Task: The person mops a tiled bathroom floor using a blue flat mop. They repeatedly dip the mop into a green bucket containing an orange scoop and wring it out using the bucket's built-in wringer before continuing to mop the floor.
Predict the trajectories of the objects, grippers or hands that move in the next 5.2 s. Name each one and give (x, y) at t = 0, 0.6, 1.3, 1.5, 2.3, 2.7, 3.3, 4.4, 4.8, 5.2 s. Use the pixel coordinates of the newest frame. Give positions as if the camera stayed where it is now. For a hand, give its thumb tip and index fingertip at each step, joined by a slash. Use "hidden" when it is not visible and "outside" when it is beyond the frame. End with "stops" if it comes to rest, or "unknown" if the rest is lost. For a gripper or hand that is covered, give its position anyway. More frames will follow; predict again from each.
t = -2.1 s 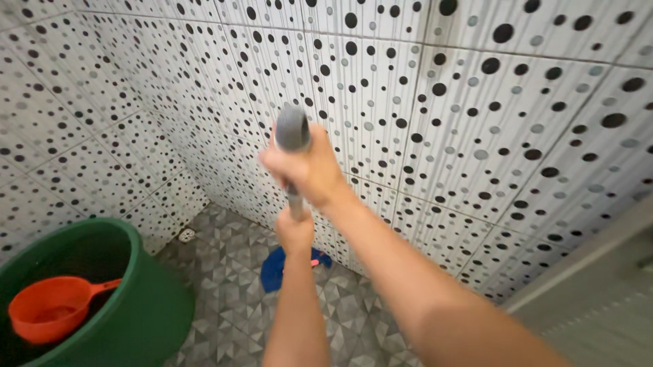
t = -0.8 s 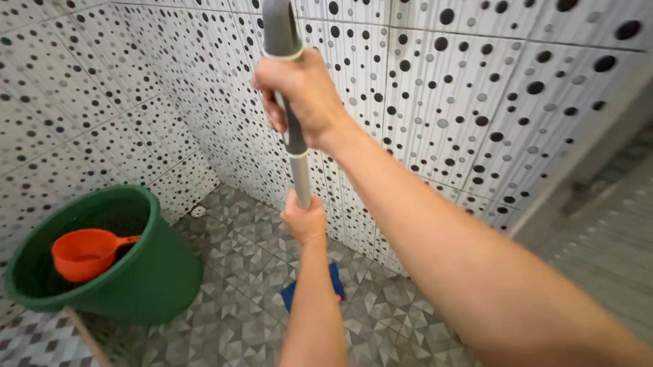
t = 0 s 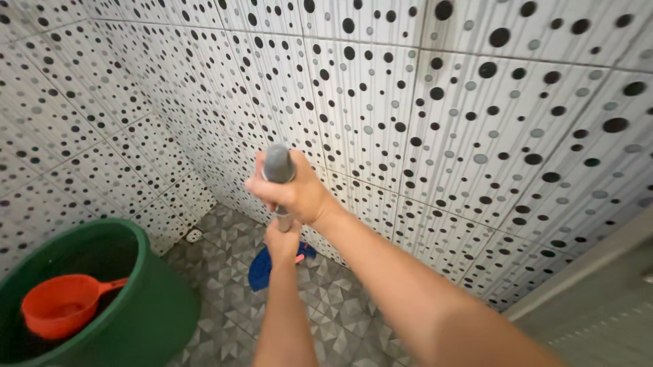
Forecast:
blue mop with grey handle: (284, 221) (307, 244) (292, 243) (271, 204) (261, 283) (265, 297) (278, 264) (293, 321) (282, 309) (253, 296)
left hand: (296, 218)/(292, 218) (316, 241)/(310, 248) (297, 236)/(292, 231) (291, 226)/(285, 224) (274, 273)/(273, 273) (278, 282)/(278, 281) (289, 251)/(279, 250) (289, 297)/(291, 307) (282, 294)/(275, 292) (264, 281)/(256, 282)
right hand: (247, 183)/(264, 189) (242, 162)/(262, 173) (247, 194)/(272, 203) (237, 212)/(258, 217) (195, 288)/(217, 283) (193, 314)/(216, 306) (239, 247)/(253, 244) (185, 288)/(223, 297) (208, 291)/(237, 298) (212, 285)/(235, 285)

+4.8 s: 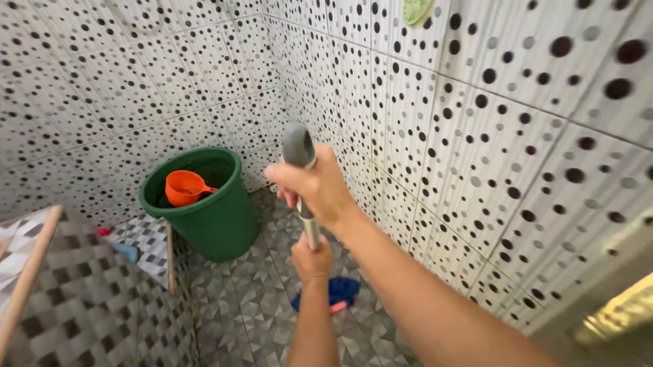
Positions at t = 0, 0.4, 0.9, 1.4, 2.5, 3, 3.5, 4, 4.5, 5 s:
blue mop with grey handle: (311, 232) (297, 223) (297, 238) (299, 278) (288, 215) (288, 229) (277, 245) (261, 196) (296, 235) (295, 248)
left hand: (319, 235)/(314, 232) (311, 226)/(305, 225) (312, 239)/(306, 234) (305, 262)/(301, 266) (302, 219)/(295, 220) (302, 233)/(295, 242) (293, 238)/(291, 242) (289, 209)/(291, 198) (308, 230)/(304, 230) (304, 244)/(302, 254)
right hand: (270, 173)/(283, 188) (274, 185)/(287, 194) (269, 211)/(280, 215) (248, 259)/(271, 263) (260, 164)/(271, 176) (244, 152)/(259, 171) (213, 177)/(231, 195) (246, 207)/(255, 206) (264, 201)/(279, 211) (249, 185)/(261, 198)

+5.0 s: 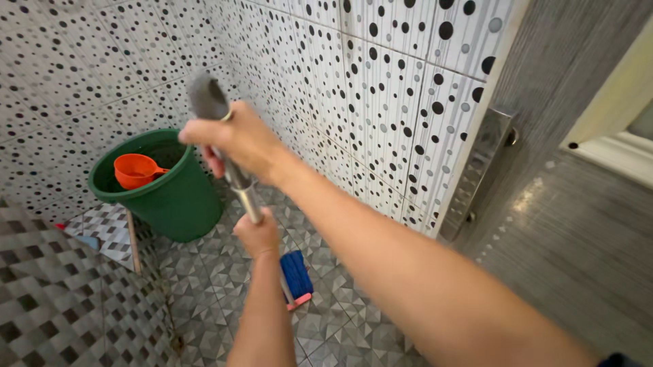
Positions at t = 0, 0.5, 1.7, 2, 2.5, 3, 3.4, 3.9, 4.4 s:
blue mop with grey handle: (250, 205) (222, 191) (214, 246) (193, 270) (171, 263) (201, 235) (210, 238) (179, 269) (180, 216)
left hand: (264, 207)/(264, 218) (219, 212)/(228, 212) (228, 244)/(228, 253) (216, 255)/(209, 264) (152, 268)/(163, 270) (219, 234)/(217, 239) (224, 239)/(222, 246) (195, 261)/(187, 267) (190, 242)/(185, 241)
right hand: (185, 135)/(201, 149) (198, 202)/(216, 201) (137, 190)/(156, 202) (130, 245)/(152, 249) (136, 272)/(153, 263) (144, 203)/(164, 208) (141, 158)/(164, 172) (123, 238)/(146, 239) (146, 221)/(158, 222)

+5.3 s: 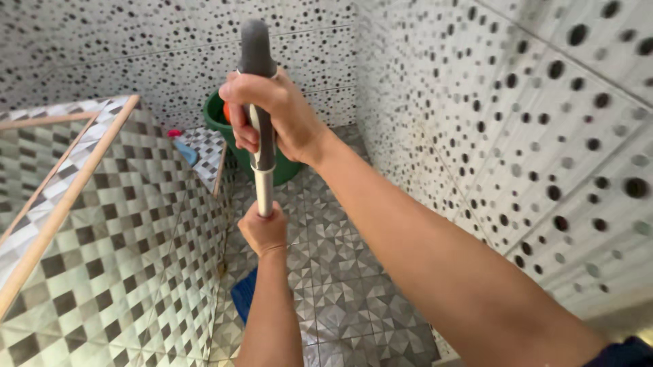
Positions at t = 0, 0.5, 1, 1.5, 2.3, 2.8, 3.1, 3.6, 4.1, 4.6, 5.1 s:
blue mop with grey handle: (264, 193) (258, 192) (238, 188) (233, 209) (232, 197) (234, 224) (246, 266) (257, 267) (260, 260) (268, 309) outside
left hand: (272, 200)/(269, 205) (267, 193)/(265, 195) (254, 191)/(250, 196) (244, 218)/(244, 224) (249, 195)/(246, 202) (250, 218)/(248, 224) (261, 250)/(258, 260) (271, 245)/(269, 250) (282, 238)/(280, 244) (283, 274)/(283, 282) (293, 326)/(289, 334)
right hand: (227, 88)/(248, 120) (227, 141)/(238, 151) (190, 131)/(205, 148) (154, 117)/(181, 151) (169, 132)/(190, 154) (162, 174)/(189, 192) (154, 221)/(186, 249) (183, 248)/(209, 261) (192, 235)/(212, 249) (201, 334)/(231, 343) outside

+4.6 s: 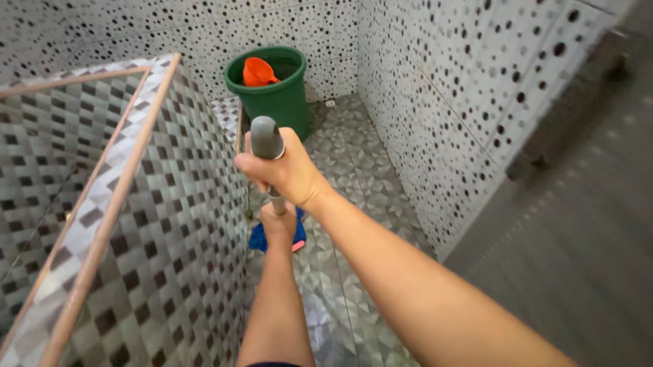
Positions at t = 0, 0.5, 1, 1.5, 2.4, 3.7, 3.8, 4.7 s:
blue mop with grey handle: (278, 203) (289, 255) (291, 243) (295, 268) (274, 213) (315, 256) (324, 251) (299, 193)
left hand: (288, 200)/(287, 208) (298, 236)/(295, 245) (304, 241)/(302, 243) (306, 248)/(302, 256) (309, 237)/(295, 221) (320, 251)/(319, 255) (324, 245)/(322, 251) (342, 213)/(340, 206)
right hand: (238, 159)/(256, 172) (245, 233)/(268, 243) (252, 210)/(266, 215) (246, 242)/(264, 251) (251, 260)/(269, 256) (259, 191)/(280, 213) (278, 186)/(297, 208) (290, 221)/(301, 222)

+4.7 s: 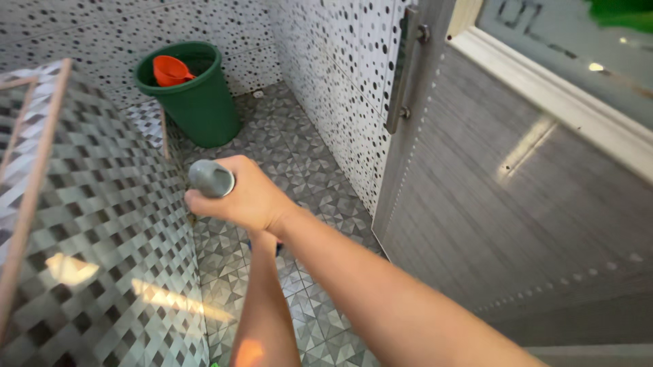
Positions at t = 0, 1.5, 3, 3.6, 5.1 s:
blue mop with grey handle: (214, 180) (244, 125) (255, 153) (249, 143) (231, 150)
left hand: (272, 195)/(269, 188) (274, 152)/(268, 149) (277, 157)/(270, 159) (270, 143)/(267, 148) (222, 159)/(224, 159)
right hand: (189, 200)/(204, 200) (209, 125)/(222, 128) (205, 111)/(219, 116) (206, 99)/(221, 107) (209, 151)/(214, 144)

